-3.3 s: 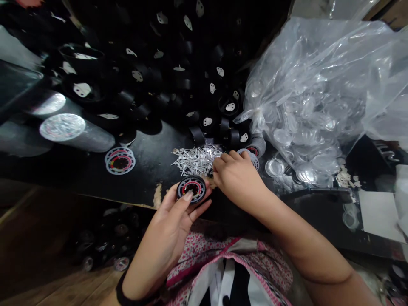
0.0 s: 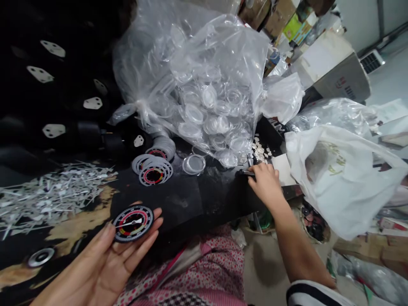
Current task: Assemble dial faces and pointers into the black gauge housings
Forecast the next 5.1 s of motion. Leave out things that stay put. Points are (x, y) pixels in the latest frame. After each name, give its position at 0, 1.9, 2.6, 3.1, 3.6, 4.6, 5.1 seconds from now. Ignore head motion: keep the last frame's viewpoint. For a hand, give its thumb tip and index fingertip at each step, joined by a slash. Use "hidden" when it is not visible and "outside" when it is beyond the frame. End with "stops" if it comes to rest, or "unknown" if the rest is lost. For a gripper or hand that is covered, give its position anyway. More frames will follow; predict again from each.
black gauge housing: (133, 224) (135, 220) (126, 220) (121, 225) (131, 225) (124, 238) (109, 254)
round printed dial face: (133, 223) (135, 218) (126, 219) (125, 226) (132, 225) hidden hidden
silver pointer needle: (133, 224) hidden (124, 220) (127, 222) (130, 226) hidden hidden
clear plastic lens cover: (194, 163) (194, 163) (194, 163) (194, 163) (195, 162) (127, 233) hidden
thin metal hand tool: (246, 173) hidden (234, 176) (238, 176) stops
left hand: (121, 215)/(136, 207) (136, 217)/(147, 207) (109, 218)/(130, 210) (118, 228)/(124, 211) (116, 227)/(125, 210) (139, 233)/(142, 208) (127, 263)/(131, 235)
right hand: (251, 175)/(249, 170) (111, 232)/(111, 250) (243, 169)/(237, 166) (131, 221)/(135, 227) (191, 169)/(194, 157) (122, 203)/(139, 222) (83, 236)/(122, 244)

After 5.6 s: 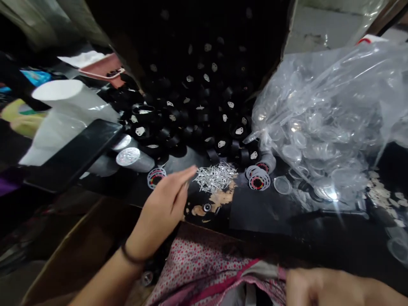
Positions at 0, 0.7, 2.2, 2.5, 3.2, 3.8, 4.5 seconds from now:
black gauge housing: hidden (218, 201) (237, 198) (235, 203) (208, 205) (209, 197) (232, 199)
round printed dial face: hidden (260, 179) (240, 198) (237, 204) (208, 206) (209, 197) (233, 200)
silver pointer needle: hidden hidden hidden hidden hidden (228, 193) (234, 203)
left hand: (188, 185)/(196, 172) (215, 198)/(215, 191) (233, 199)/(236, 189) (236, 209)/(236, 193) (209, 204)/(208, 198) (209, 195)/(213, 186) (234, 204)/(232, 192)
right hand: outside (257, 174)/(262, 177) (246, 193)/(248, 192) (240, 199)/(249, 199) (227, 182)/(229, 182) (228, 197)/(232, 197) (239, 203)/(240, 210)

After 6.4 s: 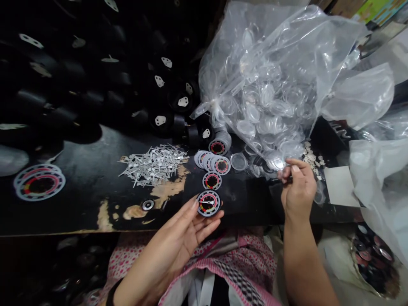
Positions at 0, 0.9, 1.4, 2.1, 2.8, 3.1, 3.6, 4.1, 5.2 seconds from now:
black gauge housing: (208, 204) (203, 203) (209, 201) (194, 197) (194, 207) (200, 196) (195, 209) hidden hidden
round printed dial face: (208, 203) (208, 201) (209, 201) (196, 199) (194, 207) (200, 194) hidden hidden hidden
silver pointer needle: (207, 203) (208, 201) (208, 201) (202, 203) (193, 206) (200, 194) hidden hidden hidden
clear plastic lens cover: (238, 162) (238, 162) (238, 162) (238, 162) (240, 160) (224, 186) (197, 206) hidden hidden
left hand: (200, 198)/(209, 196) (206, 200)/(212, 193) (199, 199)/(210, 196) (193, 196)/(195, 186) (199, 202)/(198, 194) (189, 192)/(202, 188) (208, 208)/(206, 187) (80, 235)/(90, 200) (180, 214)/(185, 192)

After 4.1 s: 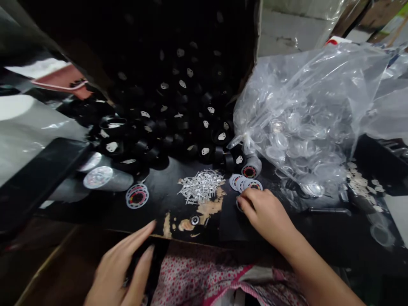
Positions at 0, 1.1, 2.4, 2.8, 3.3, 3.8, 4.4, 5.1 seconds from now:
black gauge housing: hidden (221, 233) (208, 235) (173, 223) (196, 214) (219, 211) (223, 214) (223, 217)
round printed dial face: (242, 204) (245, 203) (210, 236) (174, 223) (197, 213) (220, 212) (225, 216) (227, 221)
silver pointer needle: hidden hidden hidden hidden (216, 211) (221, 216) (225, 220) (227, 225)
left hand: (158, 239)/(164, 214) (222, 233)/(223, 212) (209, 233)/(209, 219) (172, 221)/(176, 214) (195, 214)/(201, 206) (220, 212)/(217, 200) (225, 219)/(223, 205) (228, 225)/(227, 211)
right hand: (240, 200)/(244, 207) (246, 208)/(244, 192) (218, 222)/(215, 219) (200, 202)/(202, 203) (218, 213)/(221, 214) (228, 215)/(227, 221) (231, 219)/(232, 226) (234, 222)/(236, 229)

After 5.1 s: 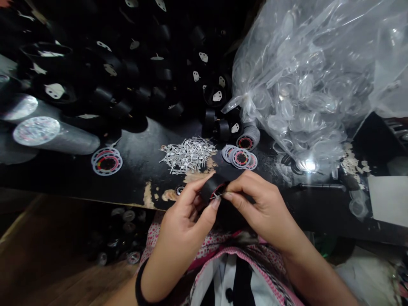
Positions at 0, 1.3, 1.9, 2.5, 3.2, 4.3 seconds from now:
thin metal hand tool: (321, 185) hidden (256, 195) (292, 188) (322, 182) (338, 184)
black gauge housing: (214, 188) (210, 188) (244, 195) (244, 196) (236, 193) (225, 190)
round printed dial face: (217, 192) (211, 188) (244, 195) (244, 196) (236, 194) (226, 191)
silver pointer needle: (218, 196) (212, 189) (243, 194) (242, 195) (236, 193) (226, 191)
left hand: (218, 196)/(218, 181) (218, 186)/(221, 182) (239, 189)/(247, 191) (244, 191)/(245, 189) (227, 191)/(231, 177) (219, 191)/(221, 177)
right hand: (226, 194)/(227, 201) (316, 184)/(307, 190) (274, 196)/(267, 210) unknown

